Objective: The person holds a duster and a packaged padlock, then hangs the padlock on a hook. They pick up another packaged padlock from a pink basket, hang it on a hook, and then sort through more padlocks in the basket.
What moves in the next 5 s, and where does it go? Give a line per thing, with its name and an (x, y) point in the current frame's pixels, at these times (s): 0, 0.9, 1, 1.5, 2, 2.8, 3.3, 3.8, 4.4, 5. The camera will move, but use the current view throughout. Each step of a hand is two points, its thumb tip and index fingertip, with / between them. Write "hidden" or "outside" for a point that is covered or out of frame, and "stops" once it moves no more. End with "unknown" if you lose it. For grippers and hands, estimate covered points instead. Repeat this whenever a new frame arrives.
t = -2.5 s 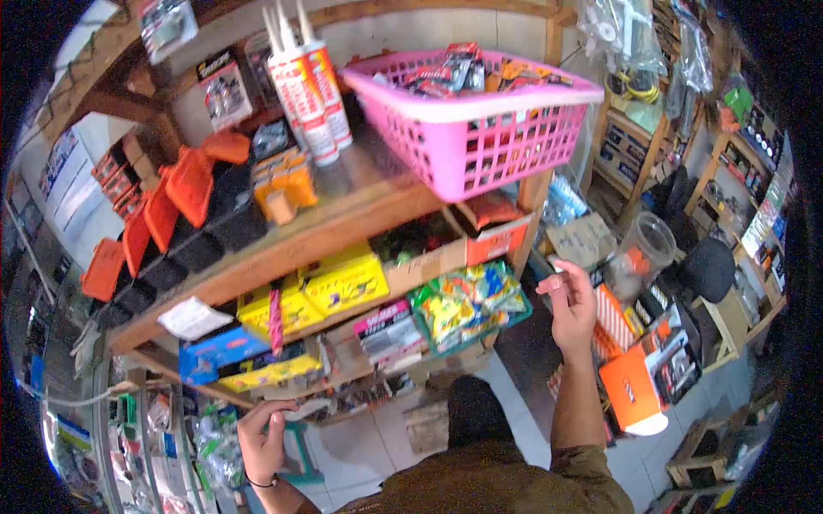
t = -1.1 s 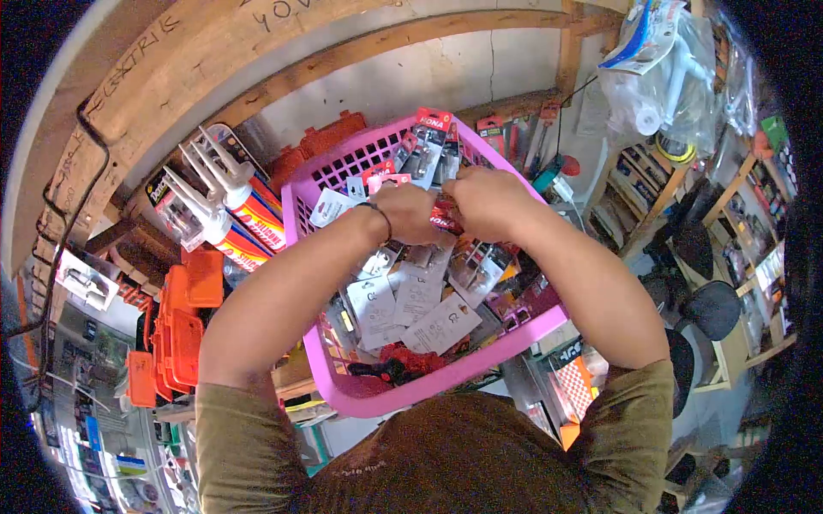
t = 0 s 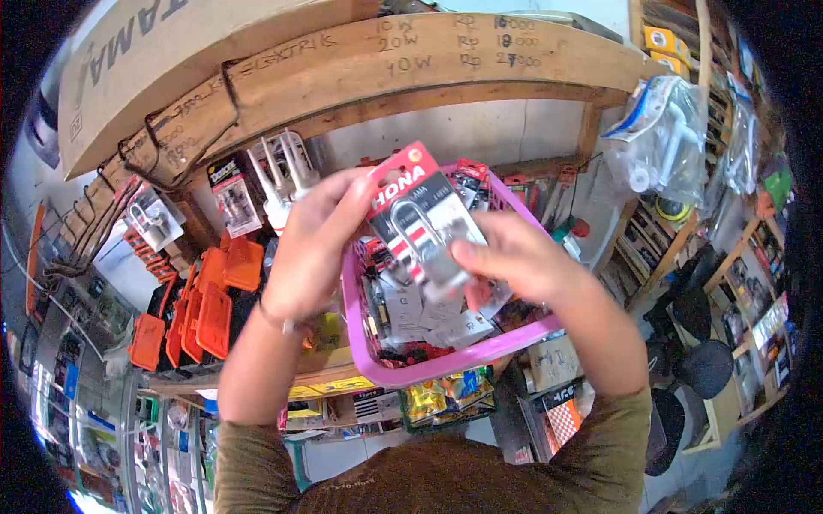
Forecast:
red and white HONA padlock package: (422, 221) outside outside outside (287, 507) (334, 499) (344, 503) (347, 500) (339, 495) (338, 494)
black feather duster with pink handle: (282, 398) (282, 398) (282, 398) (316, 463) (334, 505) outside (396, 506) (417, 502) outside (387, 511)
left hand: (361, 185)/(386, 178) outside/(288, 507) outside/(282, 511) outside/(284, 513) (268, 500)/(286, 487) (310, 489)/(335, 485) (325, 489)/(352, 486) (323, 487)/(356, 484) (314, 485)/(346, 480) (317, 485)/(345, 481)
right hand: (453, 251)/(435, 258) (314, 443)/(308, 451) (294, 413)/(288, 421) (327, 496)/(329, 499) outside outside outside outside outside outside

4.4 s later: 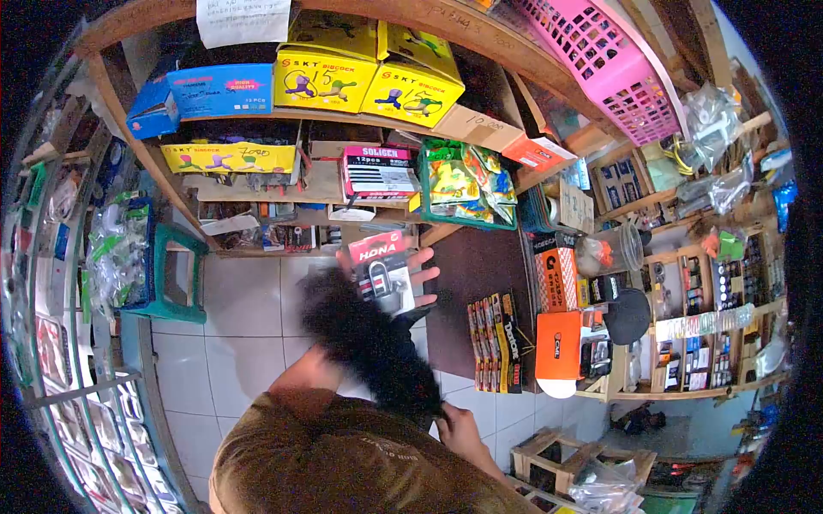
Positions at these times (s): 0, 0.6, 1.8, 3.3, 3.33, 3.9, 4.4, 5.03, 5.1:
red and white HONA padlock package: (382, 272) (393, 265) (382, 265) (370, 284) (376, 270) stops
black feather duster with pink handle: (375, 347) (396, 332) (404, 330) (411, 334) (387, 339) (370, 344) (378, 342) (400, 334) (370, 343)
left hand: (328, 252)/(403, 240) (349, 245)/(413, 237) (339, 246)/(401, 238) (337, 249)/(398, 241) (335, 248)/(400, 242) (334, 250)/(398, 242) (338, 249)/(389, 238) stops
right hand: (434, 414)/(438, 404) (439, 409)/(442, 403) (433, 407)/(438, 419) (423, 417)/(427, 420) (420, 421)/(425, 421) (427, 411)/(432, 413) (432, 411)/(442, 425) stops

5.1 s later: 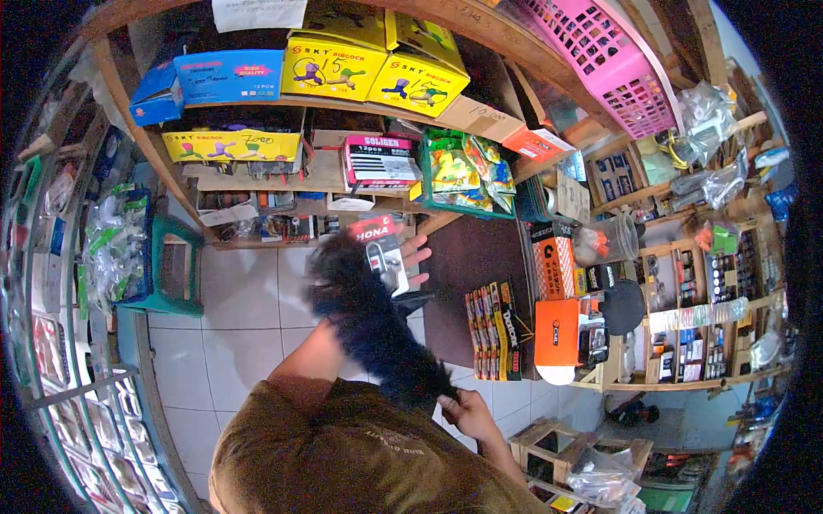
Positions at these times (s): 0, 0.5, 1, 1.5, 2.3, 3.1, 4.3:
red and white HONA padlock package: (381, 254) (373, 255) (382, 250) (390, 245) (393, 245) (366, 266) (150, 355)
black feather duster with pink handle: (378, 328) (367, 337) (384, 328) (394, 326) (404, 311) (416, 308) (227, 359)
left hand: (348, 231)/(395, 223) (341, 228)/(394, 221) (349, 228)/(407, 219) (359, 222)/(409, 212) (355, 224)/(402, 215) (349, 243)/(377, 245) (107, 374)/(123, 307)
right hand: (441, 389)/(446, 407) (436, 399)/(433, 403) (451, 391)/(455, 407) (454, 388)/(458, 405) (452, 379)/(452, 395) (440, 373)/(434, 386) (340, 384)/(367, 382)

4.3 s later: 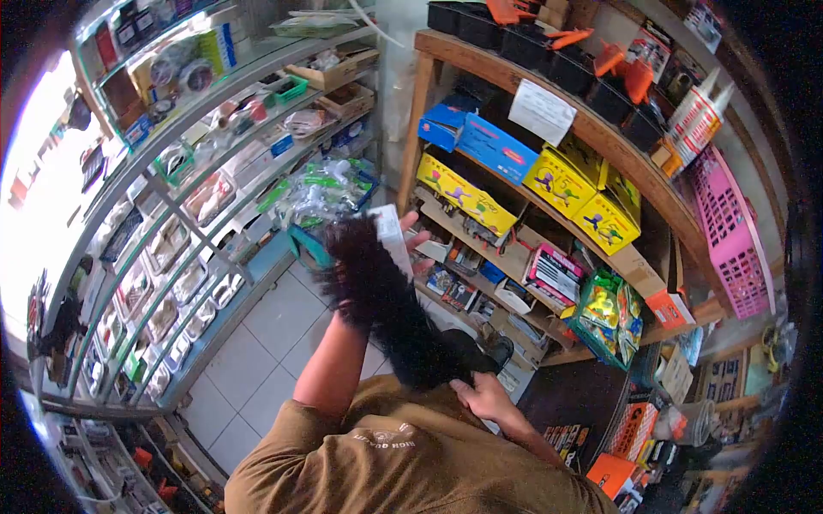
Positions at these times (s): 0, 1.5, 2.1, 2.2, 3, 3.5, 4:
red and white HONA padlock package: (390, 244) (453, 297) (482, 272) (470, 276) hidden hidden (535, 289)
black feather duster with pink handle: (392, 308) (475, 321) (463, 328) (512, 315) (480, 328) (497, 339) (507, 355)
left hand: (348, 225)/(399, 210) (425, 243)/(475, 230) (441, 247)/(485, 243) (442, 244)/(482, 236) (448, 250)/(494, 244) (470, 255)/(512, 249) (509, 262)/(549, 265)
right hand: (453, 379)/(467, 396) (492, 406)/(483, 413) (498, 408)/(494, 427) (499, 407)/(495, 429) (493, 411)/(496, 439) (498, 422)/(496, 449) (509, 430)/(502, 459)

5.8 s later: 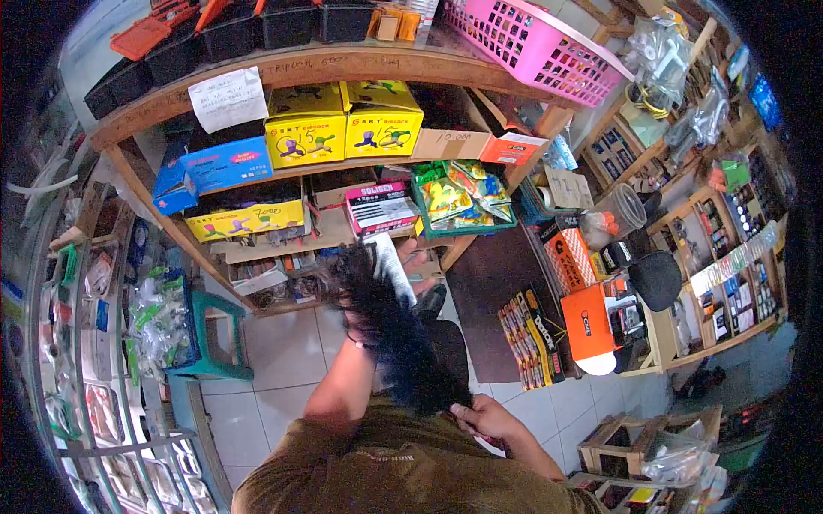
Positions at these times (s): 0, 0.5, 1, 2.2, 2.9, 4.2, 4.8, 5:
red and white HONA padlock package: (388, 269) (391, 249) (417, 233) (289, 324) (361, 193) hidden hidden hidden
black feather duster with pink handle: (396, 334) (402, 320) (423, 300) (328, 147) (341, 130) stops
left hand: (338, 259)/(394, 233) (353, 239)/(393, 221) (376, 223)/(420, 206) (268, 310)/(275, 302) (341, 196)/(341, 163) unknown
right hand: (452, 402)/(468, 426) (456, 389)/(465, 414) (464, 387)/(470, 408) (353, 175)/(371, 151) (381, 229)/(401, 164) unknown

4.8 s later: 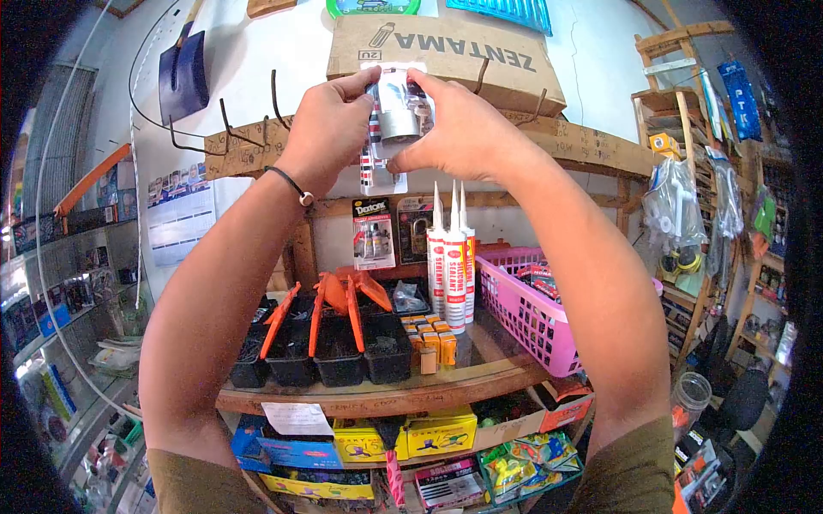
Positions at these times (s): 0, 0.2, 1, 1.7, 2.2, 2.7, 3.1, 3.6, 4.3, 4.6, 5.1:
red and white HONA padlock package: (397, 111) (395, 134) (380, 161) stops
left hand: (371, 97)/(379, 75) (374, 129)/(384, 104) (364, 157)/(371, 131) (359, 503)/(361, 498) outside outside (432, 511)/(440, 504) (571, 296)/(574, 285) (593, 262)/(592, 256) (607, 294)/(594, 287) (607, 313)/(587, 295)
right hand: (403, 164)/(420, 79) (402, 190)/(412, 109) (381, 197)/(400, 127) (470, 451)/(473, 432) outside outside (599, 446)/(598, 441) (626, 256)/(625, 249) (634, 255)/(633, 246) (628, 268)/(628, 263) (631, 278)/(626, 265)

